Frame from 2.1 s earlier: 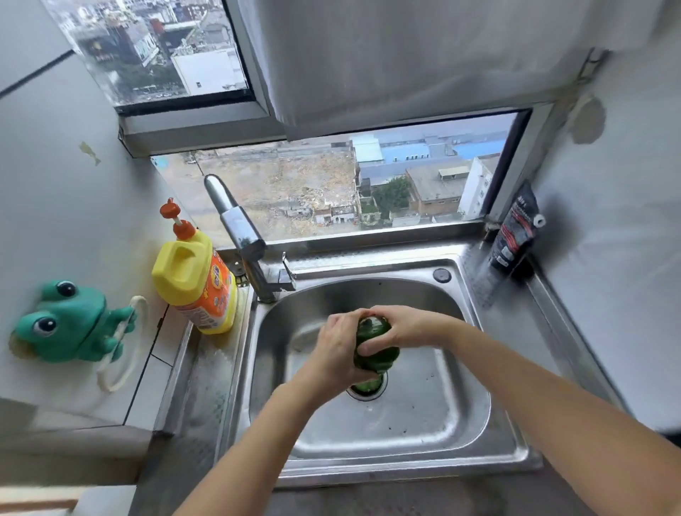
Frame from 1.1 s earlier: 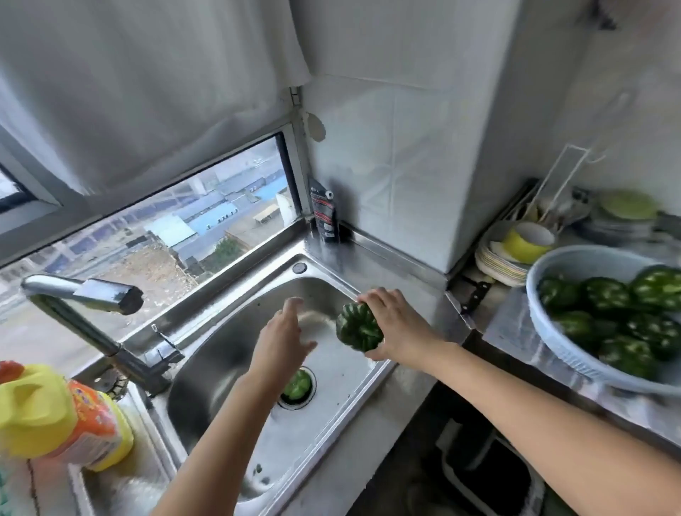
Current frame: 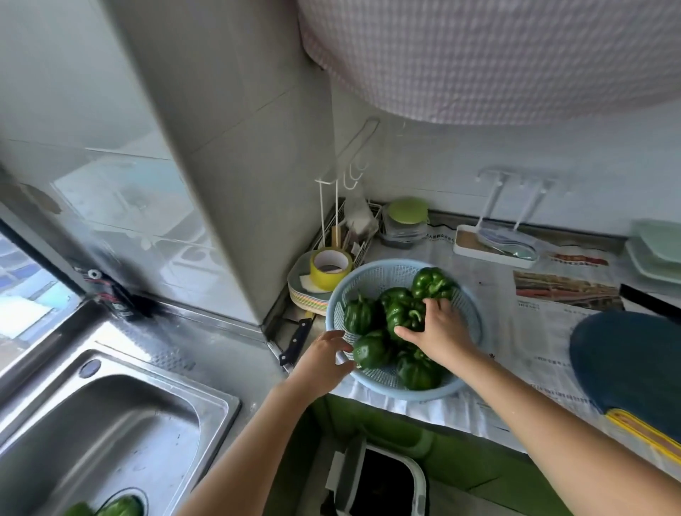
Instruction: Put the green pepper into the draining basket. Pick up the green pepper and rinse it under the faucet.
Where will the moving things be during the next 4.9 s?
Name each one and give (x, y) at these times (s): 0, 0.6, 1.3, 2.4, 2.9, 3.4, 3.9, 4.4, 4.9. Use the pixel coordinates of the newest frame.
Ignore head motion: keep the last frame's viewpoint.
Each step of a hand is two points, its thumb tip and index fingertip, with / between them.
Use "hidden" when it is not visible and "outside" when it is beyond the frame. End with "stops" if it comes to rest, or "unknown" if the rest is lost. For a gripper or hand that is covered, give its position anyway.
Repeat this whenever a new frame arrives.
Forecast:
green bell pepper: (78, 510) (78, 510) outside outside outside outside outside outside outside
left hand: (355, 359)/(355, 344) (213, 402)/(213, 390) outside outside outside outside outside outside outside
right hand: (395, 324)/(424, 294) (206, 352)/(234, 362) outside/(49, 511) outside outside outside outside outside outside

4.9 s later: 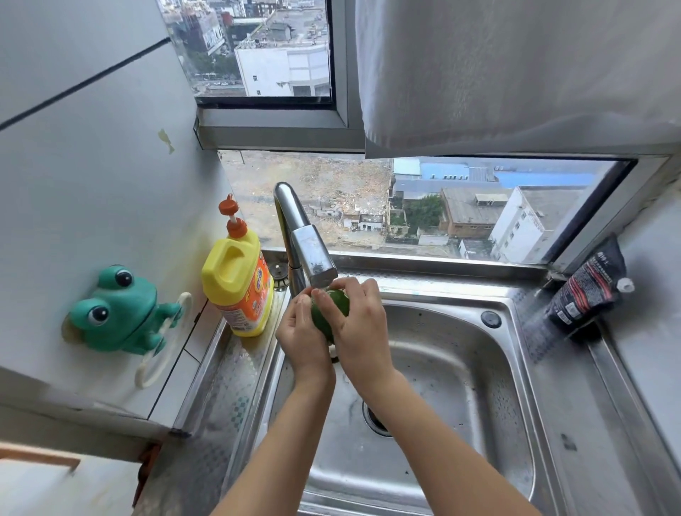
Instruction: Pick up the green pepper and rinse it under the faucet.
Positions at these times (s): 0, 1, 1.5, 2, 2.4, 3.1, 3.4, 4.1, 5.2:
green bell pepper: (330, 312) (336, 312) (345, 323) (342, 330) (330, 311) (329, 336) (323, 341) (323, 348) (462, 424)
chrome faucet lever: (338, 287) (338, 287) (338, 287) (338, 287) (333, 291) (327, 296) (325, 297) (322, 296) (332, 290)
left hand: (307, 299)/(319, 290) (312, 281)/(330, 286) (333, 292)/(346, 296) (317, 287)/(331, 286) (335, 289)/(336, 292) (335, 326)/(339, 330) (344, 356)/(324, 332) (345, 389)/(307, 308) (409, 420)/(423, 376)
right hand: (313, 290)/(327, 289) (324, 291)/(319, 281) (333, 294)/(332, 287) (345, 296)/(325, 303) (346, 292)/(331, 293) (334, 297)/(352, 280) (332, 286)/(330, 271) (324, 285)/(328, 263) (436, 436)/(455, 381)

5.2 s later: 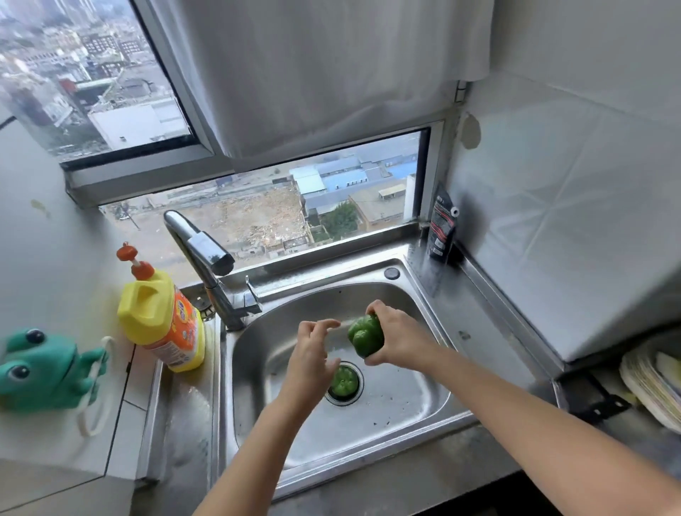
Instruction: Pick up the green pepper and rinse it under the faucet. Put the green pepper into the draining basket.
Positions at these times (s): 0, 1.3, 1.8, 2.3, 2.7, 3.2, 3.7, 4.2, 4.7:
green bell pepper: (366, 335) outside outside outside outside hidden hidden hidden hidden
green bell pepper: (343, 382) (343, 382) (343, 382) (343, 382) (343, 382) (343, 382) (341, 379) (341, 383) (308, 353)
left hand: (341, 361)/(341, 323) (664, 450)/(665, 452) outside outside (485, 408)/(479, 413) (291, 413)/(288, 407) (251, 393)/(251, 396) (259, 387)/(252, 401) (280, 353)/(294, 371)
right hand: (364, 363)/(366, 318) outside outside outside (546, 359)/(590, 405) (374, 376)/(378, 372) (337, 394)/(337, 361) (346, 387)/(333, 373) (305, 367)/(304, 340)

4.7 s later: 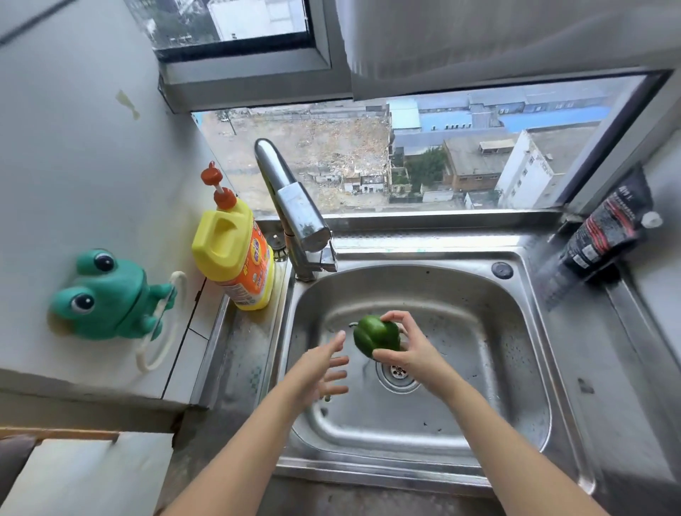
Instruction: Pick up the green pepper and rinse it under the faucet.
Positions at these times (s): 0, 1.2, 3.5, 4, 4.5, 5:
green bell pepper: (377, 336) (324, 302) (336, 252) (337, 268) (352, 278) (335, 278)
left hand: (347, 332)/(356, 352) (318, 287)/(341, 292) (324, 240)/(326, 239) (320, 249)/(335, 246) (329, 255)/(346, 259) (327, 251)/(347, 254)
right hand: (372, 358)/(378, 326) (342, 245)/(336, 251) (334, 253)/(330, 229) (320, 265)/(319, 242) (338, 246)/(326, 250) (312, 278)/(319, 246)

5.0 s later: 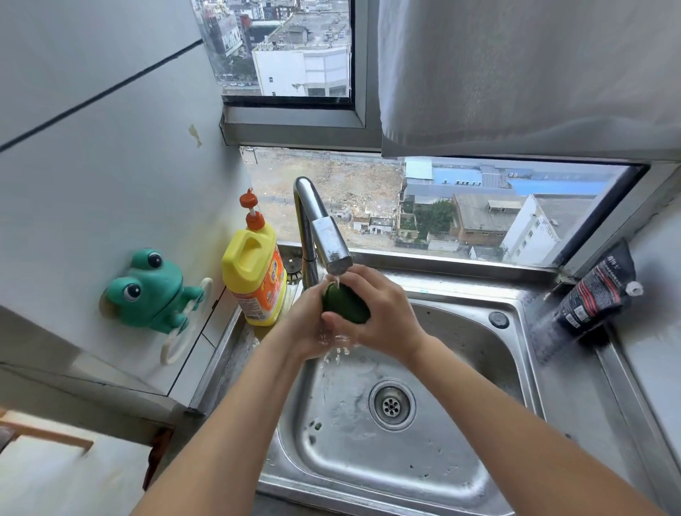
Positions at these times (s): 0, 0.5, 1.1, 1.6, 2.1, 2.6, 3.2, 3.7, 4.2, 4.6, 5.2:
green bell pepper: (346, 303) (334, 299) (352, 294) (346, 304) (339, 296) (341, 301) (346, 306) (335, 317) (331, 316) (312, 319) (326, 327)
chrome faucet lever: hidden hidden hidden hidden hidden hidden hidden (358, 281) (341, 276) (325, 275) (334, 284)
left hand: (342, 278)/(359, 283) (330, 267)/(352, 274) (342, 266)/(360, 280) (346, 280)/(352, 281) (326, 275)/(337, 276) (337, 270)/(350, 281) (337, 277)/(362, 293) (352, 341)/(336, 299) (346, 342)/(329, 296) (305, 301)/(326, 313) (341, 335)/(326, 316)
right hand: (327, 300)/(336, 273) (335, 287)/(321, 269) (362, 261)/(347, 271) (342, 281)/(337, 275) (332, 284)/(328, 277) (339, 266)/(330, 278) (342, 291)/(337, 279) (341, 290)/(349, 270) (345, 276)/(348, 267) (339, 276)/(337, 275) (361, 303)/(364, 287)

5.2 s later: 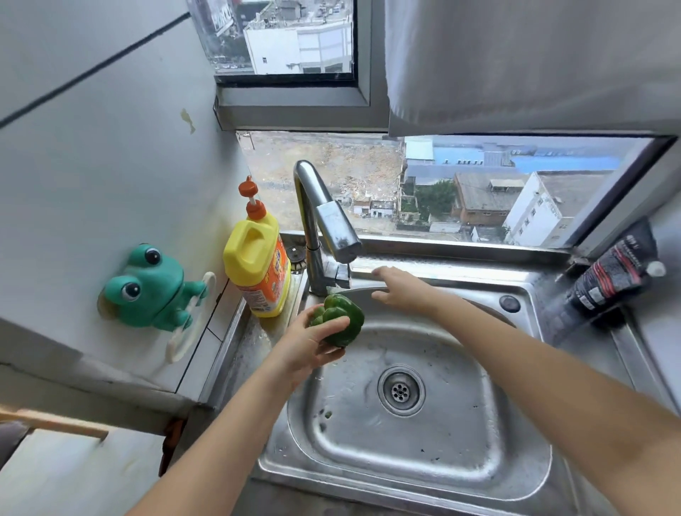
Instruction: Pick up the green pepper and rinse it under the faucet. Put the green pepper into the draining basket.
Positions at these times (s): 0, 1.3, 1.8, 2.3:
green bell pepper: (336, 320) (524, 446) outside hidden
left hand: (353, 328)/(336, 308) (439, 399)/(478, 357) outside outside
right hand: (372, 293)/(373, 277) (504, 470)/(534, 406) outside unknown

